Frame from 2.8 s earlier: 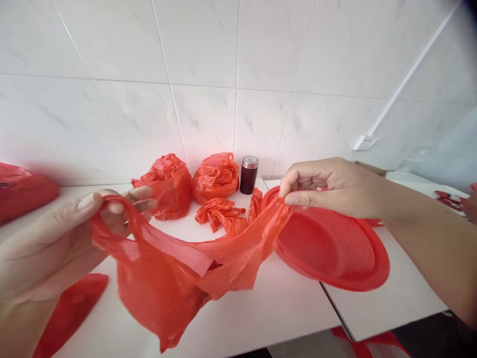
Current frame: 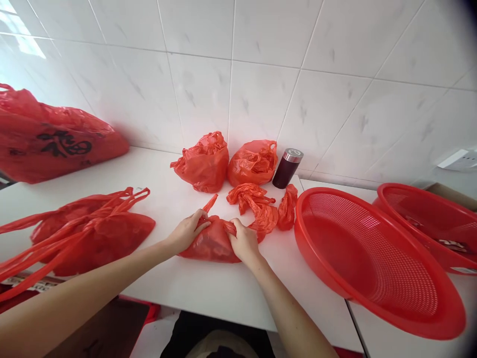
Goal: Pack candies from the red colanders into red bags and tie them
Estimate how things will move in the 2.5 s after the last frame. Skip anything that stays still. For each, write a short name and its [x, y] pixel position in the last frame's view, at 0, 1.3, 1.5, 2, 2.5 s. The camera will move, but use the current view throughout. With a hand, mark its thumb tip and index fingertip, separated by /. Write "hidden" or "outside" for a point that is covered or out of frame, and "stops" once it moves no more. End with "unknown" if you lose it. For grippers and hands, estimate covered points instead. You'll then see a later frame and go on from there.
left hand: [209, 221]/[207, 223] [201, 221]/[201, 224] [202, 222]/[202, 224] [196, 203]/[189, 205] [188, 216]/[185, 209]
right hand: [229, 230]/[228, 227] [243, 224]/[235, 219] [242, 227]/[233, 220] [230, 225]/[228, 220] [245, 216]/[243, 217]

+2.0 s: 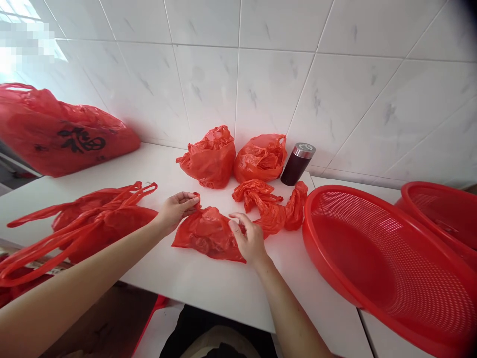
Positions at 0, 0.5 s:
left hand: [199, 198]/[193, 201] [191, 212]/[189, 204]
right hand: [233, 222]/[232, 216] [249, 214]/[247, 214]

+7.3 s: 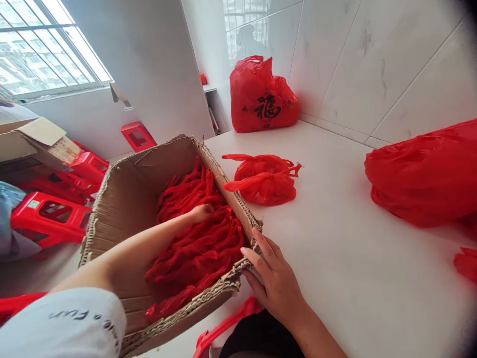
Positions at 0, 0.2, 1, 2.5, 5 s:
right hand: [249, 268]/[241, 252] [250, 268]/[241, 252] [252, 265]/[241, 251] [258, 265]/[242, 251] [259, 264]/[242, 250]

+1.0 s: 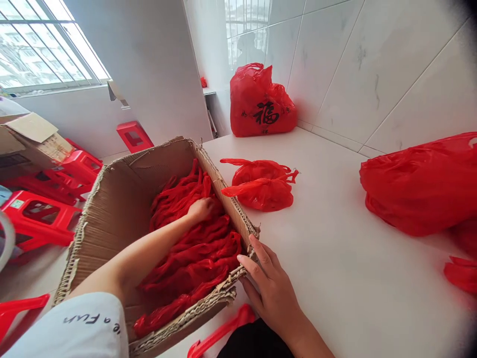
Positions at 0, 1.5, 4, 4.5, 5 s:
right hand: [248, 273]/[238, 259] [254, 273]/[238, 258] [255, 273]/[238, 257] [254, 272]/[238, 256] outside

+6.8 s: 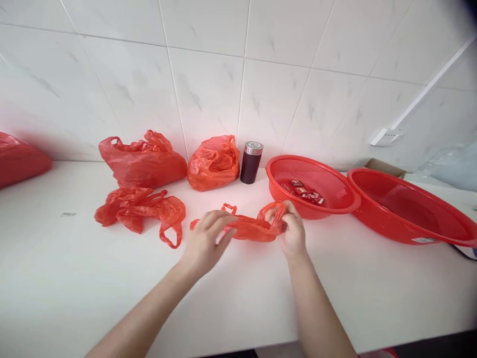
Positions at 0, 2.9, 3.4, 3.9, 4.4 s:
red plastic bag: [250, 227] [253, 288] [252, 288] [240, 278] [235, 275]
handful of wrapped candies: [304, 192] [318, 205] [228, 262] [239, 267] [239, 267]
left hand: [232, 229]/[235, 219] [180, 249]/[183, 243] [192, 262]/[199, 238] [189, 259]/[193, 238] [185, 261]/[173, 229]
right hand: [280, 216]/[282, 217] [315, 204]/[309, 198] [250, 265]/[237, 275] [291, 212]/[286, 205] [293, 213]/[289, 200]

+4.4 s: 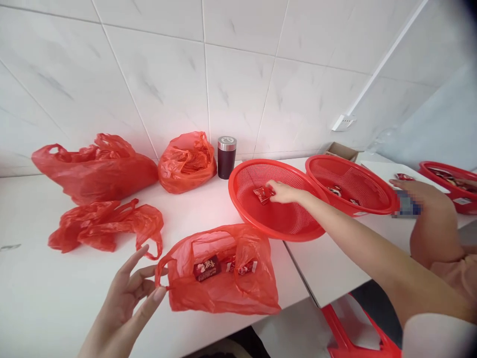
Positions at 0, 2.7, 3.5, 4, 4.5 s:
red plastic bag: [222, 271] [168, 302] [203, 263] [182, 300] [172, 300]
left hand: [166, 279]/[149, 246] [208, 205]/[198, 223] [158, 236]/[183, 232] [164, 278]/[186, 248] [110, 300]/[135, 298]
right hand: [270, 204]/[266, 192] [145, 193]/[126, 154] [186, 216]/[176, 212] [206, 229]/[219, 252] [240, 219]/[243, 237]

